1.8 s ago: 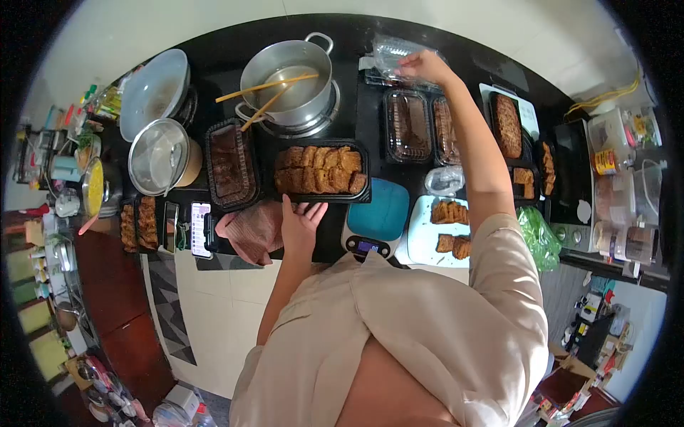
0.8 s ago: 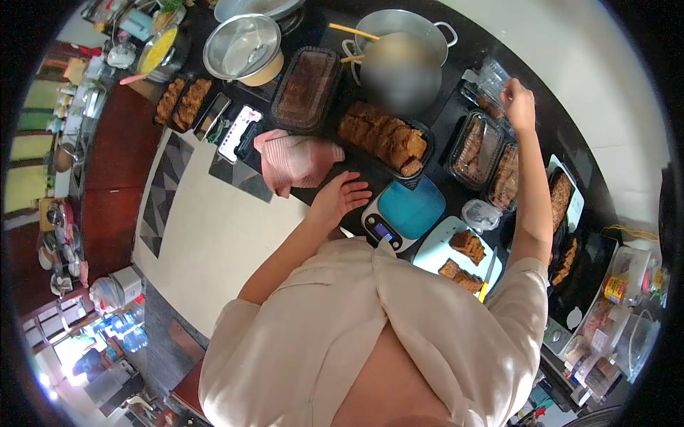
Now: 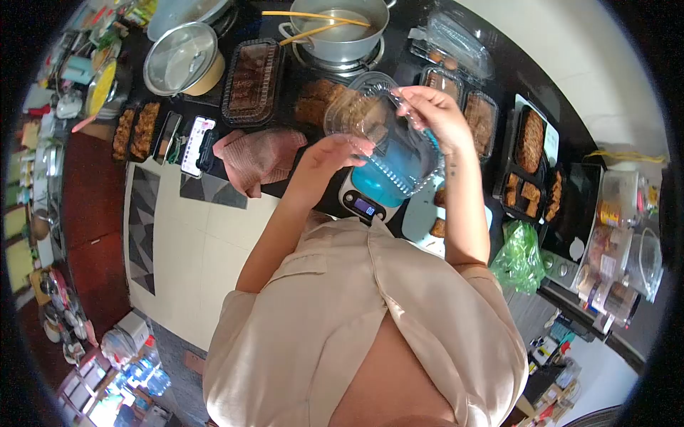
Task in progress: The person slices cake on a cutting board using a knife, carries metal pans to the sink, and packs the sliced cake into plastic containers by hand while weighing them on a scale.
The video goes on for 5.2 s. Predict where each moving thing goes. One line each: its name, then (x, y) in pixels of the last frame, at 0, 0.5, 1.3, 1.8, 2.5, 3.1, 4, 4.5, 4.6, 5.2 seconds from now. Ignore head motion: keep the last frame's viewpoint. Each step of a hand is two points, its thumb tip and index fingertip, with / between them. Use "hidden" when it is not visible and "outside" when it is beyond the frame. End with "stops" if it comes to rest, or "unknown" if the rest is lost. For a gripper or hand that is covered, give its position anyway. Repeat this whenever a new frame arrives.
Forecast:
black tray of sliced cake: (333, 107) (333, 107) (338, 110) (353, 121) (366, 125) (359, 123) (364, 114) (371, 113) (371, 114) (370, 119)
clear plastic lid: (383, 137) (340, 114) (334, 104) (352, 119) (366, 122) (358, 120) (364, 112) (370, 111) (371, 113) (370, 117)
left hand: (346, 144)/(361, 143) (303, 139)/(315, 133) (294, 124)/(294, 116) (303, 107)/(304, 100) (323, 145)/(326, 124) (328, 118)/(327, 106) (316, 104)/(318, 97) (328, 87)/(332, 80) (329, 97)/(335, 88) (323, 107)/(327, 94)
right hand: (408, 94)/(396, 89) (356, 139)/(349, 86) (346, 136)/(332, 89) (371, 146)/(345, 95) (389, 113)/(419, 97) (365, 96)/(389, 73) (371, 137)/(344, 88) (382, 136)/(350, 89) (385, 138)/(349, 93) (388, 141)/(348, 99)

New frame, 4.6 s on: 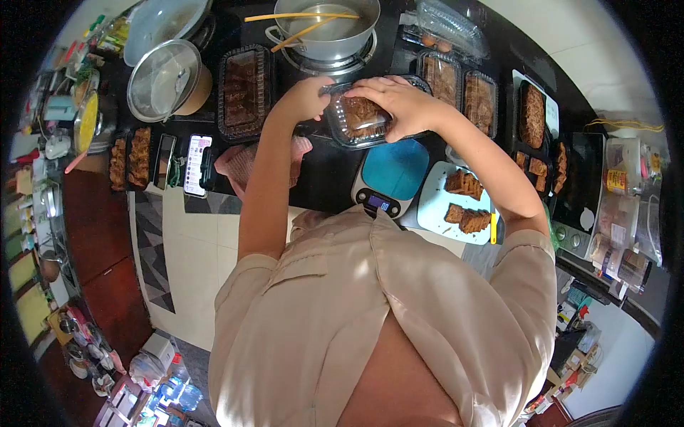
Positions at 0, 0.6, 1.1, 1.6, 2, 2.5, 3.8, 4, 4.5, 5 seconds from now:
black tray of sliced cake: (375, 111) (375, 116) (375, 115) (361, 120) (366, 121) (394, 144) (402, 169) (402, 169) (402, 169) (393, 176)
clear plastic lid: (375, 110) (375, 115) (374, 114) (361, 118) (366, 119) (395, 142) (403, 168) (403, 168) (403, 168) (395, 175)
left hand: (328, 98)/(332, 87) (324, 109)/(325, 94) (330, 93)/(321, 92) (317, 125)/(309, 107) (347, 140)/(336, 127) (349, 142)/(355, 132) (348, 158)/(344, 155) (355, 164)/(350, 162) (352, 158)/(348, 156) (352, 171)/(341, 163)
right hand: (393, 135)/(351, 93) (396, 138)/(351, 99) (386, 142)/(350, 97) (357, 109)/(368, 66) (387, 118)/(396, 119) (428, 138)/(417, 137) (455, 156)/(452, 161) (453, 155)/(451, 158) (453, 153)/(450, 160) (450, 162)/(445, 166)

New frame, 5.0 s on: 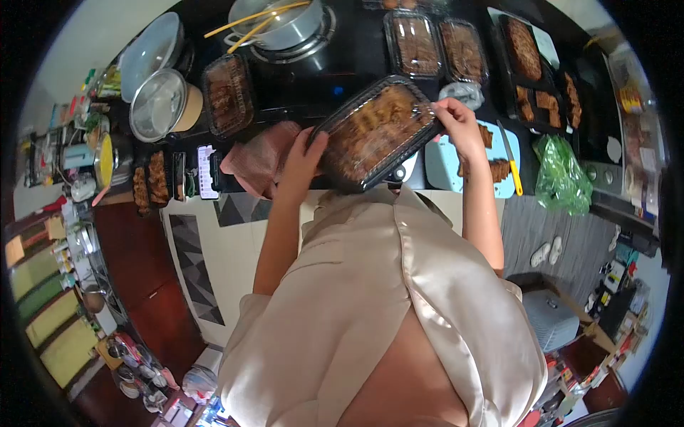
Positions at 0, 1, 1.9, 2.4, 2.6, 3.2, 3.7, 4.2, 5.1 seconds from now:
black tray of sliced cake: (376, 132) (214, 87) stops
clear plastic lid: (376, 130) (213, 86) stops
black tray of sliced cake: (413, 45) (413, 45) (412, 46) (407, 51) (407, 51) (405, 76) (385, 115) stops
clear plastic lid: (413, 43) (413, 43) (412, 43) (455, 42) (467, 46) (466, 48) (466, 48) (466, 37) outside
left hand: (324, 133)/(320, 132) (196, 112)/(200, 124) (397, 81)/(395, 83) (389, 73)/(391, 76) (385, 70)/(385, 71) (374, 103)/(380, 93) (360, 146)/(350, 130) (399, 83)/(398, 74) outside
right hand: (433, 105)/(430, 111) (420, 81)/(427, 78) (401, 65)/(422, 45) (444, 40)/(459, 33) (471, 50)/(494, 44) (507, 87)/(508, 86) (474, 92)/(487, 99) (463, 53)/(489, 43) (475, 8)/(461, 12)

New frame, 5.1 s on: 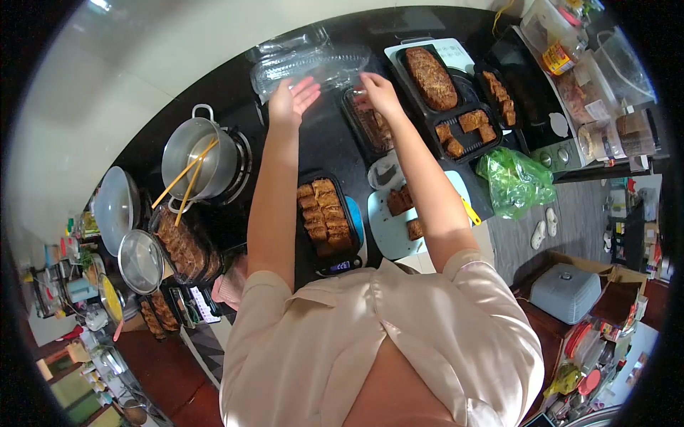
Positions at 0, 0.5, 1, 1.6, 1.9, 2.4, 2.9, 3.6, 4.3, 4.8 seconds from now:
black tray of sliced cake: (370, 122) (369, 120) (367, 127) (363, 131) (361, 130) (356, 129) (355, 133) (344, 132) (327, 127) (328, 131)
clear plastic lid: (370, 120) (369, 117) (365, 124) (362, 128) (360, 128) (356, 127) (351, 129) (363, 66) (323, 63) (323, 63)
left hand: (290, 80)/(294, 79) (343, 110)/(343, 114) (325, 118)/(327, 121) (334, 108)/(334, 110) (329, 107)/(331, 109) (320, 105)/(324, 103) (321, 108)/(325, 107) (304, 112)/(301, 119) (303, 121)/(295, 116) (382, 167)/(393, 169)
right hand: (364, 72)/(354, 81) (354, 125)/(371, 91) (349, 133)/(350, 99) (335, 138)/(329, 112) (332, 137)/(326, 112) (322, 136)/(317, 106) (326, 143)/(321, 117) (367, 46)/(386, 26) (370, 155)/(392, 148) (421, 177)/(413, 177)

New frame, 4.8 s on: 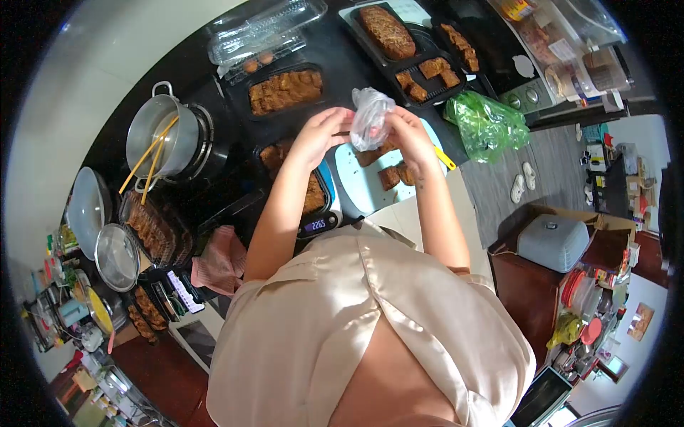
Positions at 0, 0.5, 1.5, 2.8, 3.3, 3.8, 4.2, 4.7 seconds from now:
left hand: (342, 110)/(355, 113) (350, 120)/(372, 117) (374, 117)/(370, 102) (381, 110)/(404, 104) (400, 129)/(404, 119) (402, 136)/(408, 128) (384, 87)/(416, 105) (359, 88)/(397, 113)
right hand: (384, 113)/(375, 115) (415, 121)/(408, 124) (403, 177)/(400, 167) (384, 172)/(388, 171) (391, 157)/(400, 153) (413, 151)/(417, 156) (376, 161)/(385, 164) (429, 144)/(428, 153)

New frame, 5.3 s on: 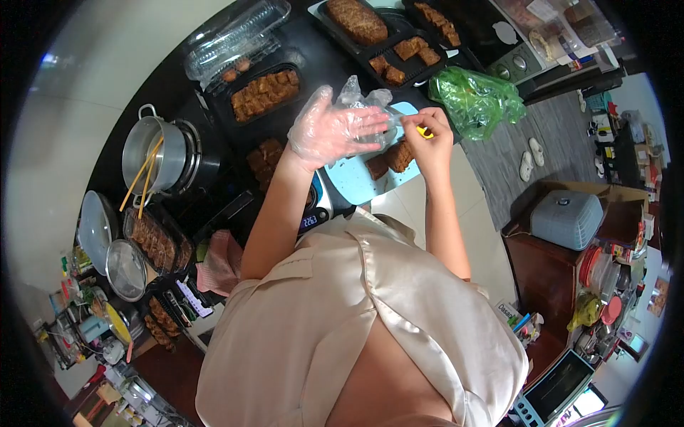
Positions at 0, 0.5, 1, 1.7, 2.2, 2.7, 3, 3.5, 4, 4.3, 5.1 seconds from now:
black tray with a few cake pieces: (403, 60) (403, 60) (403, 60) (403, 60) (406, 80) (372, 118) (366, 125) (351, 136) (365, 126) (366, 127) (373, 124)
square piece of cake: (394, 76) (394, 76) (394, 76) (394, 76) (401, 102) (381, 155) (373, 160) (360, 166) (373, 161) (379, 164) hidden
left hand: (322, 85)/(376, 110) (308, 81)/(349, 78) (319, 69)/(337, 79) (328, 56)/(336, 58) (320, 90)/(322, 86) (372, 158)/(383, 142) (361, 170)/(371, 158) (368, 115)/(362, 98) (358, 82)/(351, 70) (373, 160)/(385, 147) (322, 103)/(317, 88)
right hand: (404, 122)/(408, 120) (356, 141)/(380, 131) (326, 164)/(333, 163) (415, 83)/(410, 95) (427, 90)/(424, 92) (402, 118)/(405, 133) (393, 126)/(390, 133) (385, 127)/(379, 142) (404, 123)/(394, 137) (405, 126)/(394, 131) (409, 123)/(404, 136)

